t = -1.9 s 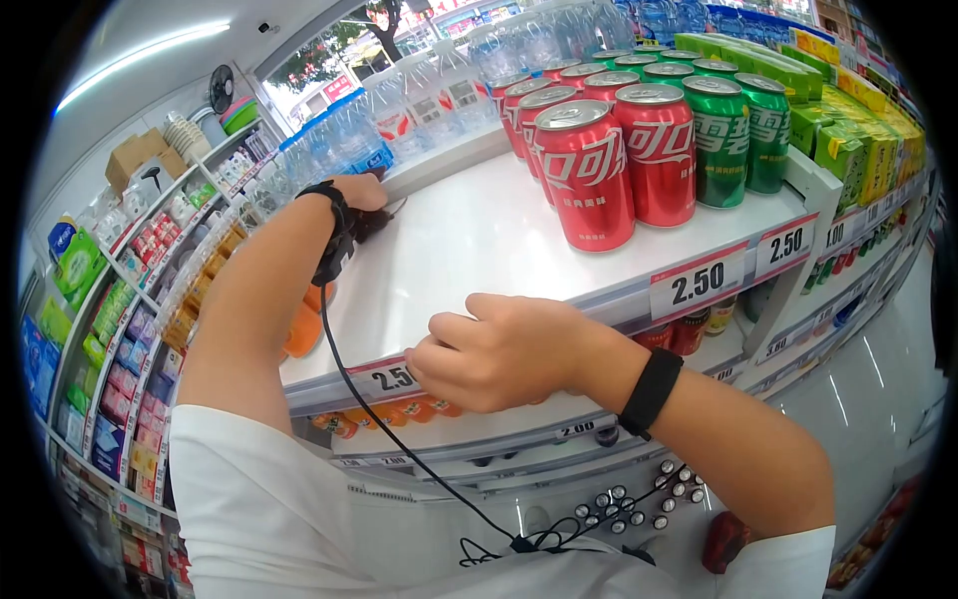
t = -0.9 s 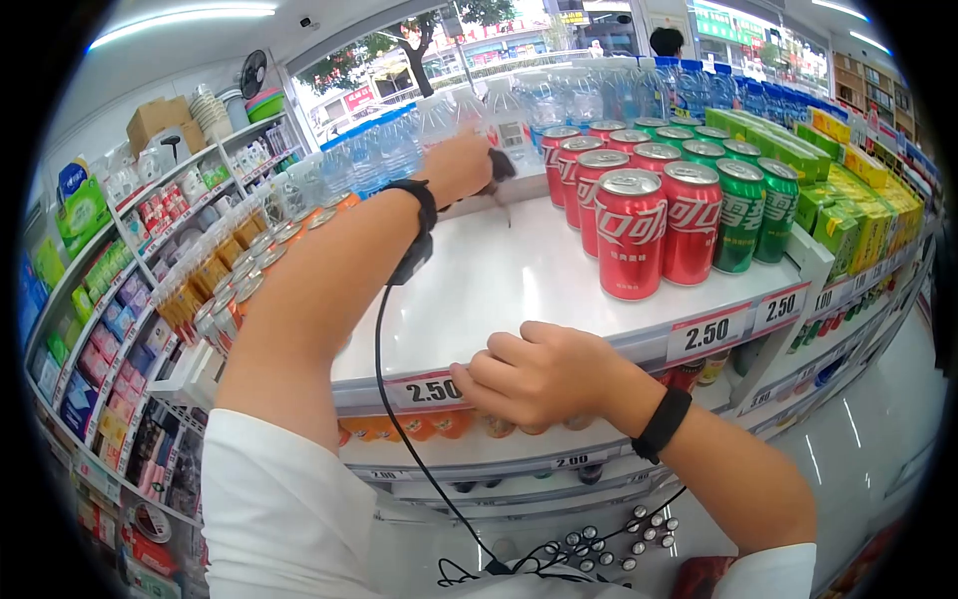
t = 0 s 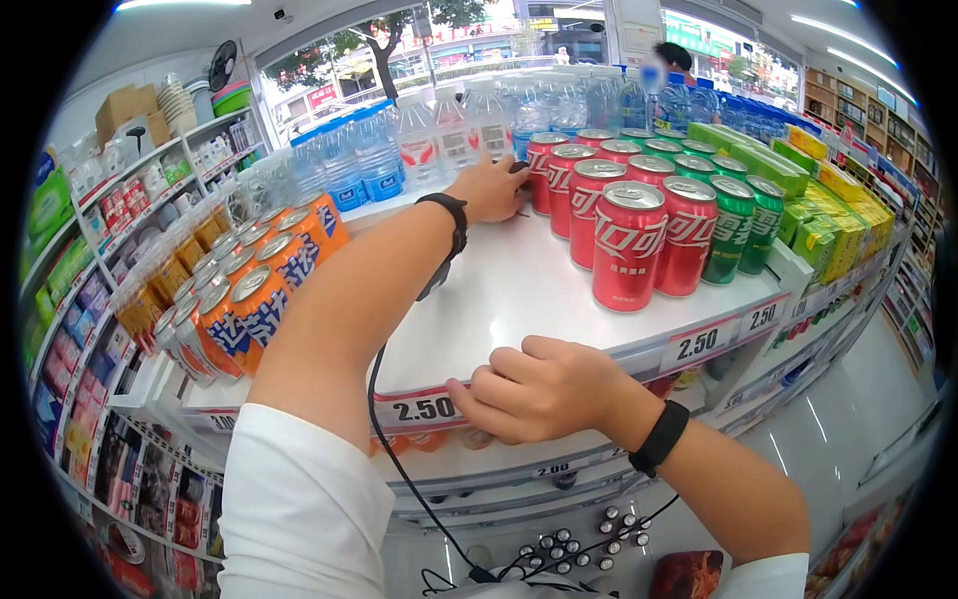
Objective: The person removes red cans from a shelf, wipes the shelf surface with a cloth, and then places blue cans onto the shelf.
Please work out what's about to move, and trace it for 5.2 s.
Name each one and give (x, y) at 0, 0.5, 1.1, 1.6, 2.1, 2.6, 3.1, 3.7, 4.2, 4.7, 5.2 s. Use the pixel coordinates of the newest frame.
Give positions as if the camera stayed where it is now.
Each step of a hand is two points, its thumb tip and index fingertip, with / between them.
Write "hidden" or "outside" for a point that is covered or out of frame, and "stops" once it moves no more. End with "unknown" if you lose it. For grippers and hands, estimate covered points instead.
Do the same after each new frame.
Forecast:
dark brown cloth: (519, 177) (518, 184) (474, 182) (436, 191) (402, 197) (410, 212) (421, 230) (495, 177) (453, 218) (508, 206) (438, 246)
left hand: (518, 195)/(525, 172) (511, 202)/(517, 171) (467, 216)/(476, 179) (424, 220)/(427, 188) (403, 222)/(384, 196) (388, 224)/(382, 217) (442, 203)/(440, 199) (484, 193)/(498, 174) (435, 237)/(442, 230) (510, 239)/(521, 226) (493, 221)/(461, 229)
right hand: (484, 400)/(470, 379) (496, 411)/(471, 381) (498, 405)/(478, 388) (497, 399)/(485, 387) (502, 403)/(486, 388) (499, 403)/(475, 381) (505, 405)/(476, 382) (499, 401)/(483, 387) stops

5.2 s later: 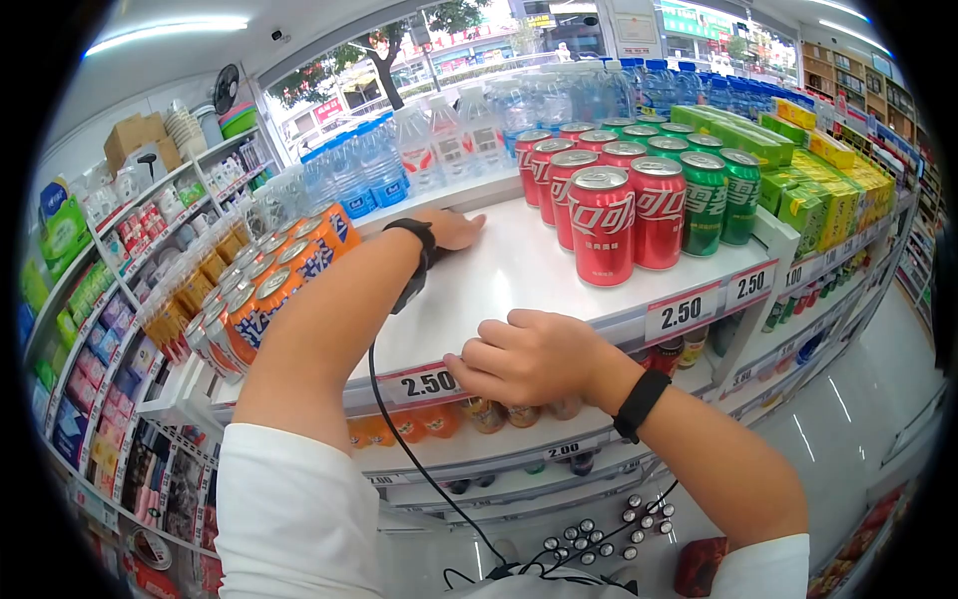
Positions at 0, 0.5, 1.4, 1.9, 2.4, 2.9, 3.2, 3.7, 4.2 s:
dark brown cloth: (440, 243) (422, 269) (389, 322) (431, 335) (468, 257) (442, 239) (485, 243) (533, 273) (462, 224)
left hand: (486, 216)/(460, 225) (440, 226)/(409, 228) (429, 286)/(412, 290) (413, 345)/(452, 341) (461, 287)/(457, 278) (463, 232)/(460, 232) (498, 261)/(512, 239) (520, 324)/(564, 291) (486, 226)/(489, 220)
right hand: (486, 367)/(468, 355) (487, 364)/(467, 353) (487, 368)/(472, 357) (487, 368)/(471, 357) (490, 367)/(468, 356) (483, 370)/(484, 361) (486, 377)/(489, 365) (482, 375)/(495, 367) (482, 375)/(498, 369)

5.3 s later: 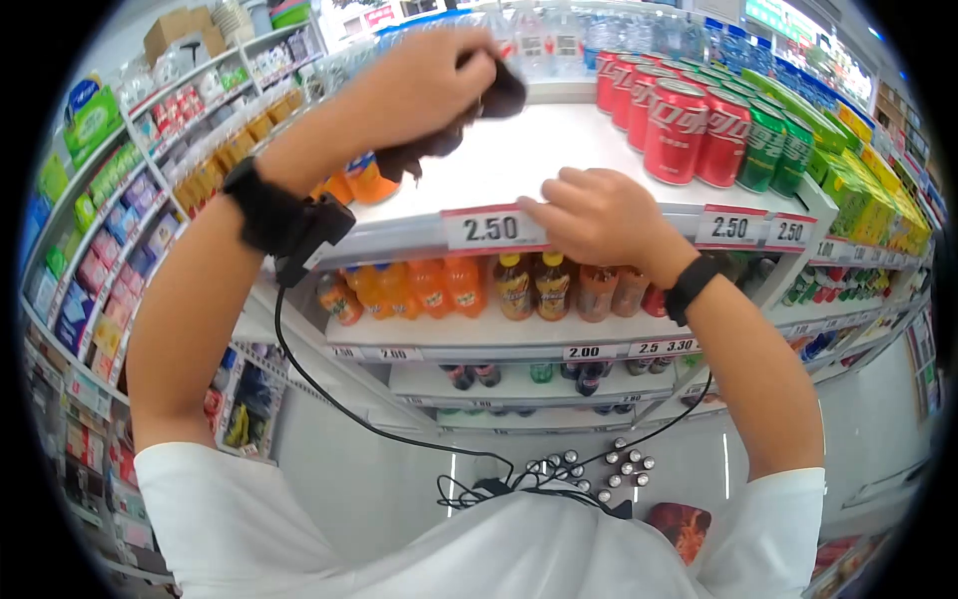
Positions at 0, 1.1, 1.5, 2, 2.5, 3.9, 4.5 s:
dark brown cloth: (449, 123) (313, 339) (186, 235) (222, 235) hidden hidden hidden
blue Pepsi can: hidden hidden hidden hidden (626, 464) (570, 486) (579, 489)
blue Pepsi can: hidden hidden hidden hidden (640, 460) (587, 480) (597, 480)
left hand: (483, 56)/(492, 73) (306, 359)/(258, 312) (184, 198)/(173, 195) (210, 212)/(205, 191) (460, 444)/(471, 429) (571, 497)/(567, 480) (555, 503)/(562, 490)
right hand: (556, 218)/(540, 203) (321, 362)/(317, 306) (364, 396)/(353, 352) (456, 414)/(451, 383) (578, 466)/(578, 459) (577, 487)/(586, 477) (592, 488)/(601, 476)

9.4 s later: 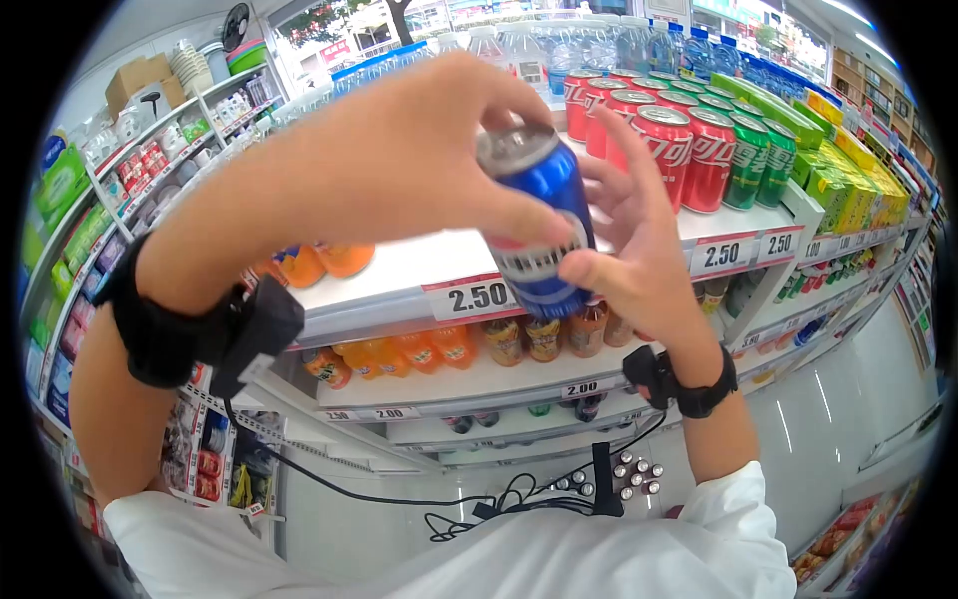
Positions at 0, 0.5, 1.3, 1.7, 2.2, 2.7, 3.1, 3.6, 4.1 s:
blue Pepsi can: (539, 217) (473, 121) (462, 125) stops
left hand: (535, 232)/(531, 126) (485, 118)/(468, 76) (470, 111)/(453, 85) (473, 113)/(458, 86) (677, 84)/(654, 48) (540, 466)/(543, 457) (531, 507)/(530, 509) (544, 514)/(544, 505) (551, 508)/(555, 494)
right hand: (543, 262)/(598, 113) (566, 235)/(601, 239) (572, 236)/(607, 243) (574, 233)/(607, 243) (575, 230)/(604, 242) (587, 417)/(596, 406) (571, 515)/(573, 515) (563, 526)/(566, 521) (555, 529)/(558, 526)

